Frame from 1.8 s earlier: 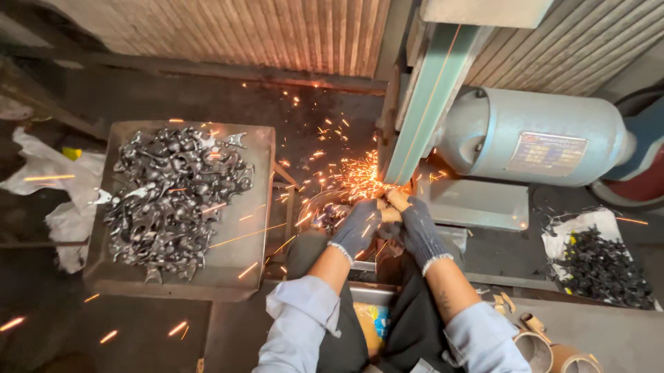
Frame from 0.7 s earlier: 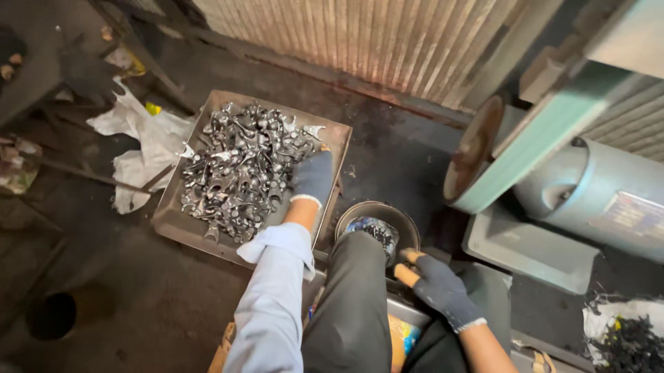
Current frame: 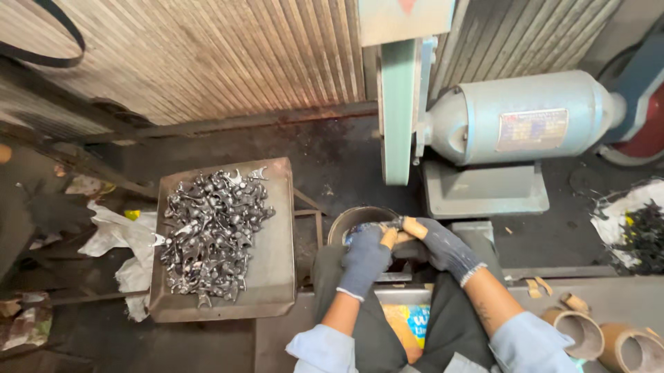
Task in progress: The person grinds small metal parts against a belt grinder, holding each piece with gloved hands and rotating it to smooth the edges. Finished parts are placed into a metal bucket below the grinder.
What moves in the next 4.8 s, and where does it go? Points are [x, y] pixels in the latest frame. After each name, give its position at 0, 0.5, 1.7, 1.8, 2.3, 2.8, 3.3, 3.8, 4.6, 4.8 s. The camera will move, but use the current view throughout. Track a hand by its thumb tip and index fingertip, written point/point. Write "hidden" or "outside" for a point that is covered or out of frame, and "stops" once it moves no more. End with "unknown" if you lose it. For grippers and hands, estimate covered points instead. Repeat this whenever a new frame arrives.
forked metal part: [392, 225] [392, 206] [407, 205] [406, 199] [403, 199] [404, 202] [390, 199] [400, 199] [410, 218] [417, 217]
left hand: [390, 236]/[390, 238] [393, 211]/[394, 207] [404, 222]/[402, 211] [401, 213]/[399, 205] [409, 212]/[406, 205] [401, 211]/[400, 206] [394, 203]/[393, 196] [404, 202]/[402, 201] [413, 239]/[409, 209] [416, 233]/[408, 203]
right hand: [407, 223]/[395, 231] [399, 202]/[391, 211] [408, 212]/[420, 191] [404, 203]/[402, 201] [409, 199]/[411, 206] [403, 206]/[400, 200] [398, 198]/[394, 205] [412, 198]/[406, 204] [412, 232]/[419, 222] [421, 222]/[413, 210]

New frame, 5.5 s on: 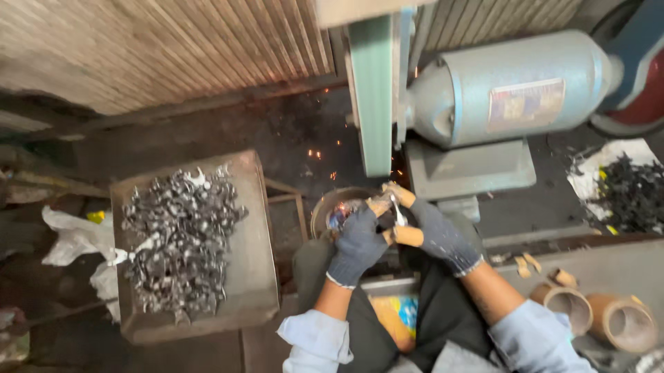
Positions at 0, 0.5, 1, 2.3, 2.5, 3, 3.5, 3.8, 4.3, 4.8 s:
forked metal part: [395, 210] [397, 214] [376, 191] [400, 172] [403, 173] hidden hidden hidden hidden hidden
forked metal part: [221, 172] [221, 172] [221, 172] [221, 172] [221, 172] [215, 161] [348, 207] [375, 207] [377, 185] [387, 179]
left hand: [394, 228]/[389, 198] [407, 235]/[402, 210] [388, 188]/[394, 184] [404, 178]/[414, 185] [415, 186]/[416, 188] [222, 154]/[208, 142] [348, 210]/[338, 195] [370, 215]/[370, 221] [374, 193]/[379, 191] [386, 183]/[389, 180]
right hand: [391, 232]/[385, 192] [407, 226]/[388, 208] [390, 218]/[382, 198] [415, 162]/[403, 161] [407, 174]/[400, 168] [364, 252]/[366, 230] [362, 216]/[357, 223] [385, 213]/[370, 214] [382, 189]/[377, 189] [392, 177]/[385, 180]

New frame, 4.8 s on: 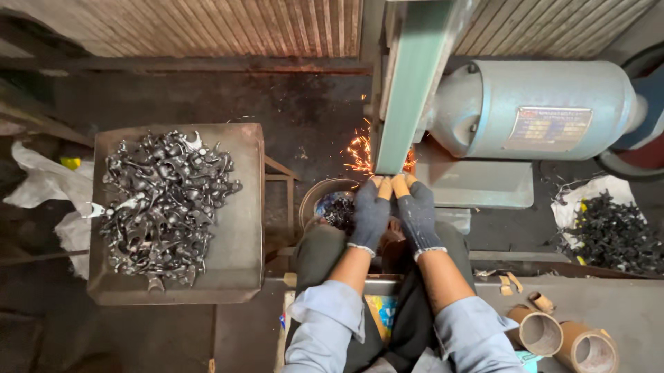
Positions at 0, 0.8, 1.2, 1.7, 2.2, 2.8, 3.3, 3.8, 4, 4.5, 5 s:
forked metal part: [391, 177] [387, 176] [385, 179] [389, 187] [374, 179] [394, 181] [396, 198] [394, 186] [388, 184] [396, 215] [390, 183]
left hand: [389, 181]/[391, 179] [382, 188]/[377, 183] [388, 194]/[385, 187] [387, 197]/[390, 195] [373, 183]/[374, 178] [396, 183]/[393, 188] [396, 215]/[391, 191] [396, 189]/[404, 185] [390, 187]/[397, 183] [404, 240]/[386, 199] [389, 187]/[399, 185]
right hand: [397, 177]/[388, 178] [385, 180]/[379, 183] [396, 180]/[393, 189] [391, 190]/[387, 186] [383, 179]/[375, 184] [405, 180]/[397, 186] [398, 204]/[396, 195] [388, 210]/[383, 188] [378, 196]/[378, 192] [393, 227]/[383, 214] [384, 199]/[380, 183]

